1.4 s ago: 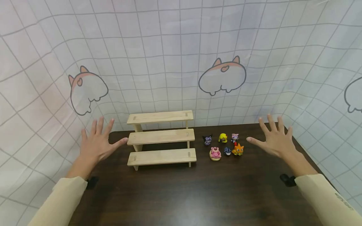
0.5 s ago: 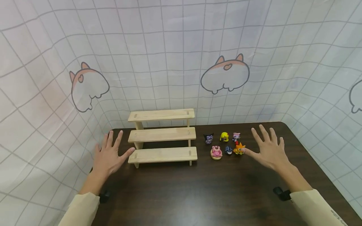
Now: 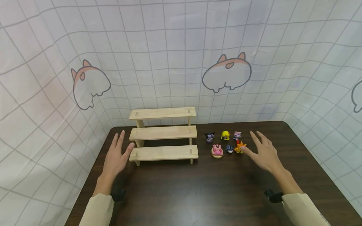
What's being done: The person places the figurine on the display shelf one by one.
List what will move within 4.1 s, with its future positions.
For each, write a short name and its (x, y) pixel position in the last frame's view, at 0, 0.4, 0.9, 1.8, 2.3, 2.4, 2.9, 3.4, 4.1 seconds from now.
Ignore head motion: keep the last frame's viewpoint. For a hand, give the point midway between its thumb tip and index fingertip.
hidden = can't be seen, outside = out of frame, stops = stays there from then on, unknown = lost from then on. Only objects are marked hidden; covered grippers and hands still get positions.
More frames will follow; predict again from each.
orange and yellow figurine: (240, 148) (240, 148) (240, 148) (240, 147) (240, 147) (240, 147) (240, 147) (240, 146) (238, 140)
left hand: (130, 136) (129, 136) (127, 140) (134, 147) stops

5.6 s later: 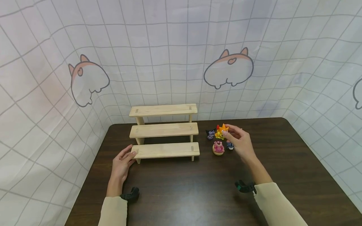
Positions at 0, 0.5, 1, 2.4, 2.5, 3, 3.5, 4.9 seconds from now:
orange and yellow figurine: (222, 131) (213, 129) (201, 127) (166, 125) (164, 125) (156, 127) (149, 128) (143, 128)
right hand: (222, 128) (213, 126) (201, 124) (165, 121) (164, 121) (155, 123) (148, 124) (144, 126)

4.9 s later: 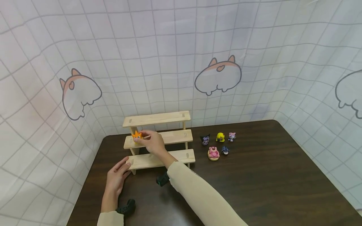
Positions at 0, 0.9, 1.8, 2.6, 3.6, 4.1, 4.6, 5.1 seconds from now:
right hand: (138, 134) (143, 134) (193, 151) (228, 143) (224, 145) stops

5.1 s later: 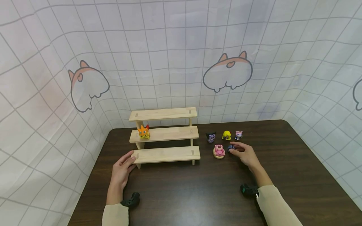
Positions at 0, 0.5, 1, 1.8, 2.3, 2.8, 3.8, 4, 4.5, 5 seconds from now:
dark blue shark figurine: (231, 149) (231, 148) (229, 145) (219, 142) (209, 141) (199, 140) (181, 139) (177, 138) (171, 137) (166, 135)
right hand: (228, 145) (229, 144) (226, 142) (216, 140) (206, 139) (197, 138) (179, 137) (176, 137) (170, 135) (165, 132)

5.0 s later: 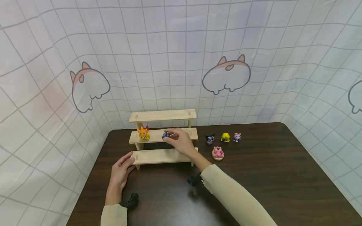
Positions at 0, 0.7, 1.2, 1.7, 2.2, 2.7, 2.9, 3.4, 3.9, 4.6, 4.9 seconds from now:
right hand: (164, 133) (161, 130) (160, 132) (160, 131) (160, 131) (161, 131) (162, 130) (174, 131) (201, 139) (221, 143) (223, 144)

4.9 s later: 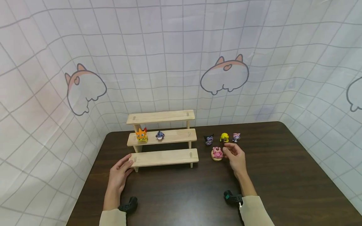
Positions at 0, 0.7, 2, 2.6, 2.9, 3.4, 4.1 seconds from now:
right hand: (222, 145) (218, 148) (215, 150) (215, 152) (214, 152) (215, 152) (217, 147)

